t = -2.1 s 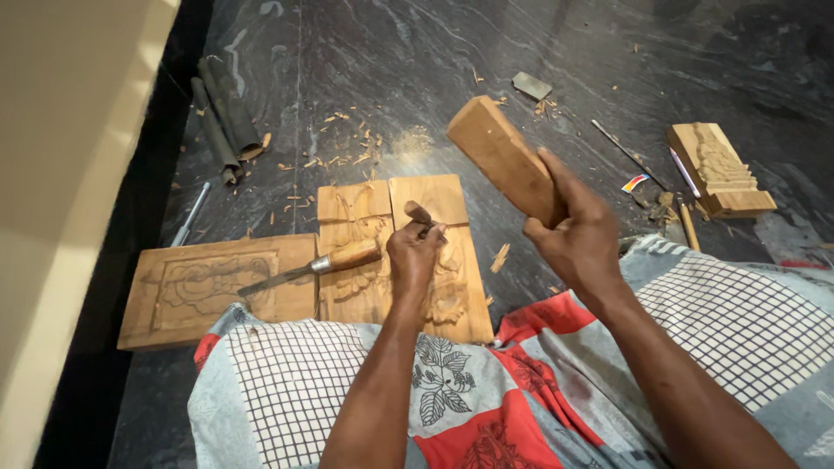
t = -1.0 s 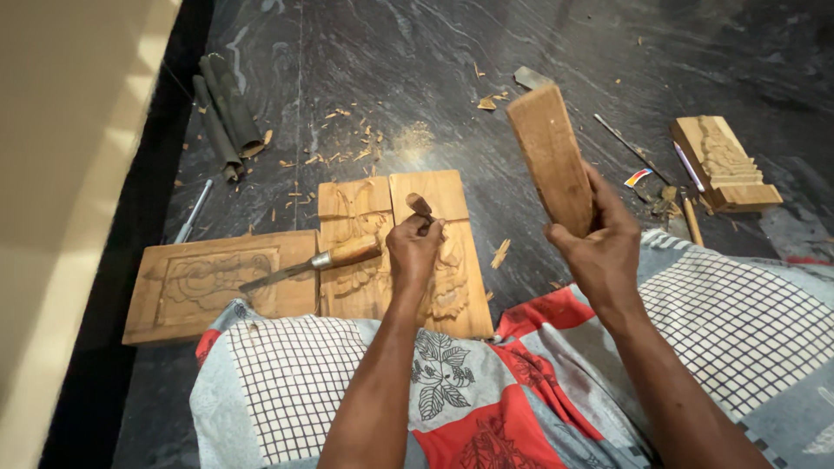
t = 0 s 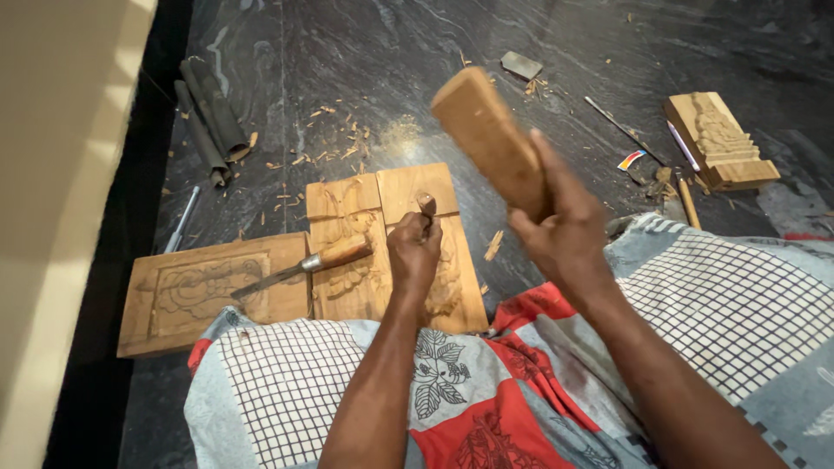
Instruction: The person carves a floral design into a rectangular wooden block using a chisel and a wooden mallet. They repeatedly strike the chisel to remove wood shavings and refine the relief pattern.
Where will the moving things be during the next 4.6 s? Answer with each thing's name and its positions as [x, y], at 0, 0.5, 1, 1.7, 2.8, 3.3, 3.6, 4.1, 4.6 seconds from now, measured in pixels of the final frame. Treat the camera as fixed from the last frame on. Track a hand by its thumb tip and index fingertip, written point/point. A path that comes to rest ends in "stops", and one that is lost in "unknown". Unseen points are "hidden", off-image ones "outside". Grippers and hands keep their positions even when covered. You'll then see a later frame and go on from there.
wooden mallet: [495, 146] [509, 143] [494, 160] [461, 199] [482, 160] [497, 155] [450, 198] [495, 162] [493, 164]
right hand: [515, 210]/[538, 136] [519, 206]/[545, 134] [521, 218]/[529, 145] [511, 223]/[495, 167] [519, 211]/[522, 143] [528, 212]/[535, 137] [504, 231]/[481, 174] [526, 218]/[529, 145] [523, 220]/[528, 146]

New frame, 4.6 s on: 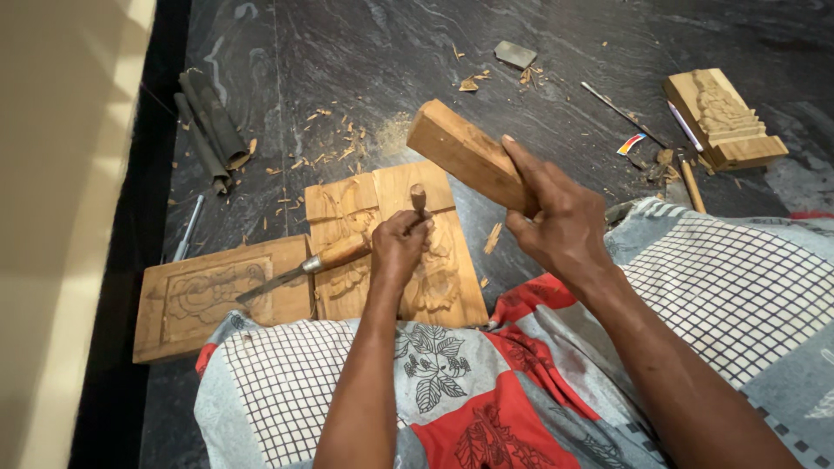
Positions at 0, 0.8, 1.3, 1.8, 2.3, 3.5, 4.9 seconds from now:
wooden mallet: [477, 159] [476, 163] [466, 164] [453, 196] [451, 181] [451, 204] [516, 183]
small chisel with dark handle: [421, 214] [416, 219] [426, 222] [427, 225] [429, 224] [435, 233] [410, 225]
left hand: [429, 223]/[429, 224] [430, 230]/[428, 227] [432, 235]/[431, 233] [433, 236]/[432, 230] [434, 237]/[430, 233] [436, 242]/[435, 236] [426, 232]/[423, 231]
right hand: [512, 214]/[509, 138] [512, 215]/[509, 141] [503, 217]/[501, 144] [500, 229]/[470, 178] [499, 223]/[470, 174] [502, 229]/[472, 181] [542, 238]/[549, 167]

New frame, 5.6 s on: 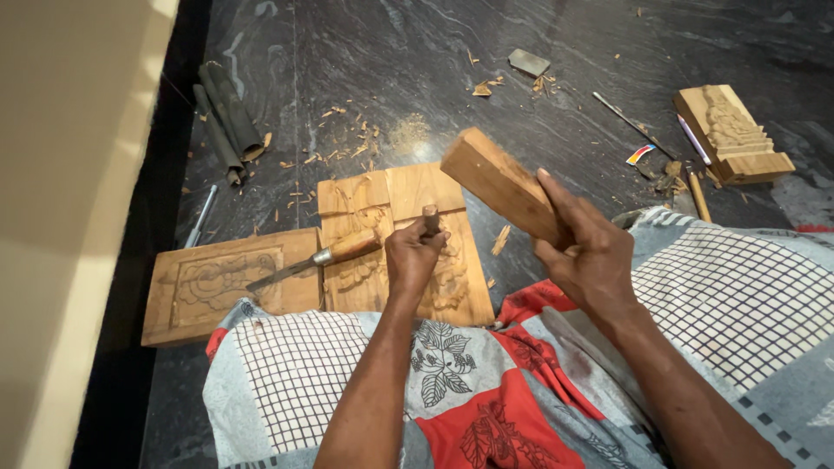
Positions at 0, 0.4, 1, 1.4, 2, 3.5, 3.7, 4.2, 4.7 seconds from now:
wooden mallet: [509, 190] [463, 208] [511, 188] [500, 185] [511, 191] [531, 225] stops
small chisel with dark handle: [431, 227] [442, 235] [430, 229] [437, 230] [426, 224] [381, 208] [384, 208] [388, 207] [429, 217]
left hand: [445, 234]/[440, 226] [451, 238]/[447, 231] [444, 234]/[439, 228] [449, 234]/[444, 224] [444, 231]/[440, 223] [399, 211]/[399, 204] [398, 215]/[399, 206] [396, 208]/[403, 203] [426, 229]/[437, 213]
right hand: [537, 241]/[545, 172] [512, 243]/[493, 191] [542, 240]/[547, 174] [531, 237]/[544, 169] [543, 242]/[544, 178] [526, 256]/[534, 229] [527, 254]/[538, 230] [524, 253]/[532, 247] [523, 240]/[540, 217]

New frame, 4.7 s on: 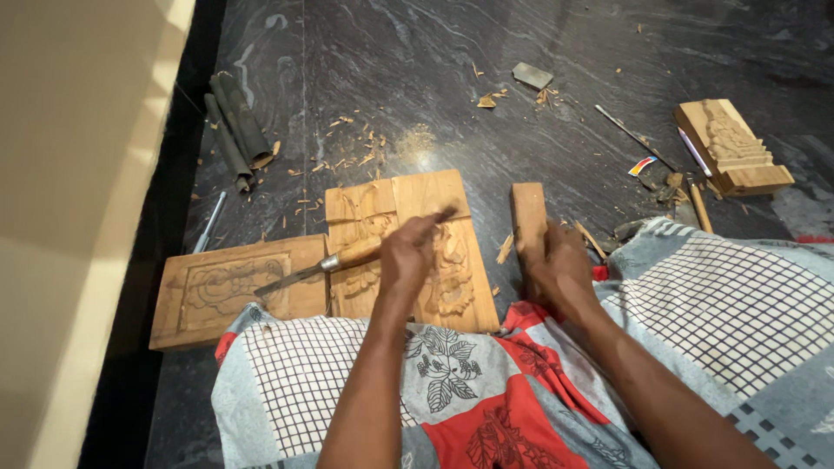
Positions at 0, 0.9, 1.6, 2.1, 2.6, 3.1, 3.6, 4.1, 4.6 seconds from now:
small chisel with dark handle: [431, 221] [515, 261] [506, 283] [499, 279] [511, 263] [438, 269] [489, 287] [548, 309] [587, 299]
wooden block with floral carving and plain end: [443, 250] [443, 250] [446, 253] [451, 250] [456, 241] [441, 224] [485, 227] [483, 293] [495, 326]
left hand: [428, 233]/[439, 218] [453, 292]/[403, 267] [484, 336]/[424, 296] [463, 311]/[401, 296] [445, 295]/[429, 290] [429, 292]/[416, 280] [436, 287]/[437, 285] [464, 284]/[468, 277] [456, 325]/[470, 295]
right hand: [524, 243]/[540, 222] [500, 269]/[507, 275] [485, 284]/[501, 305] [483, 295]/[509, 295] [485, 279]/[501, 292] [446, 265]/[457, 252] [522, 235]/[519, 237] [532, 336]/[553, 338] [548, 328]/[543, 296]

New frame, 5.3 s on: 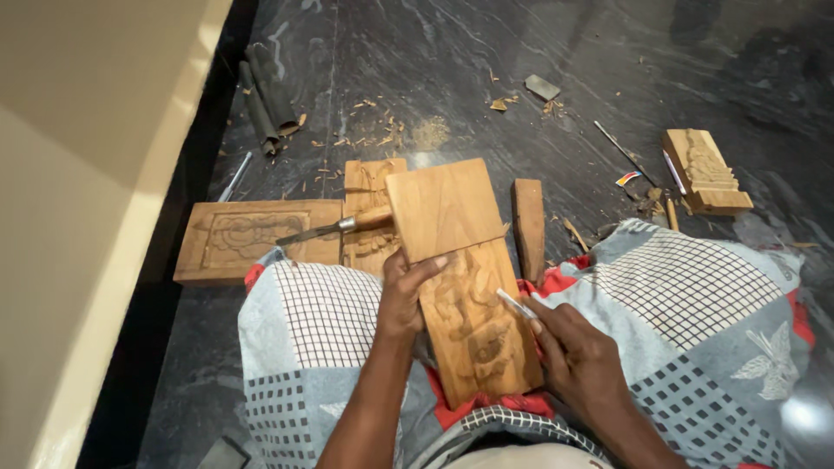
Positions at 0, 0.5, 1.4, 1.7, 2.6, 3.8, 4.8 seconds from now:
small chisel with dark handle: [529, 314] [474, 292] [453, 273] [434, 264] [435, 277] [427, 271] [430, 267]
wooden block with floral carving and plain end: [463, 278] [423, 280] [417, 270] [399, 256] stops
left hand: [439, 263]/[439, 238] [369, 272]/[379, 239] [366, 244]/[370, 224] [341, 243]/[343, 219] [351, 238]/[342, 219] stops
right hand: [539, 325]/[531, 293] [493, 317]/[474, 282] [458, 295]/[443, 269] [448, 294]/[428, 260] [438, 307]/[432, 273] [428, 303]/[427, 266] [429, 295]/[428, 265]

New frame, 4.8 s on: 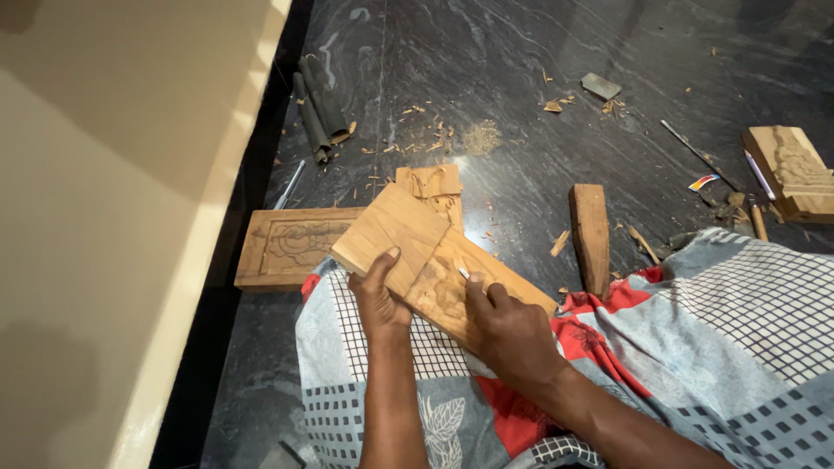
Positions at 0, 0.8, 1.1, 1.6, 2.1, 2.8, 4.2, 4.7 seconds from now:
small chisel with dark handle: [474, 284] [493, 282] [496, 283] [486, 292] [482, 288] [485, 289] [497, 293] [491, 294]
right hand: [473, 315]/[472, 282] [493, 293]/[488, 270] [502, 289]/[495, 282] [493, 307]/[482, 291] [489, 298]/[477, 282] [491, 308]/[483, 293] [493, 305]/[488, 283] [497, 296]/[479, 289]

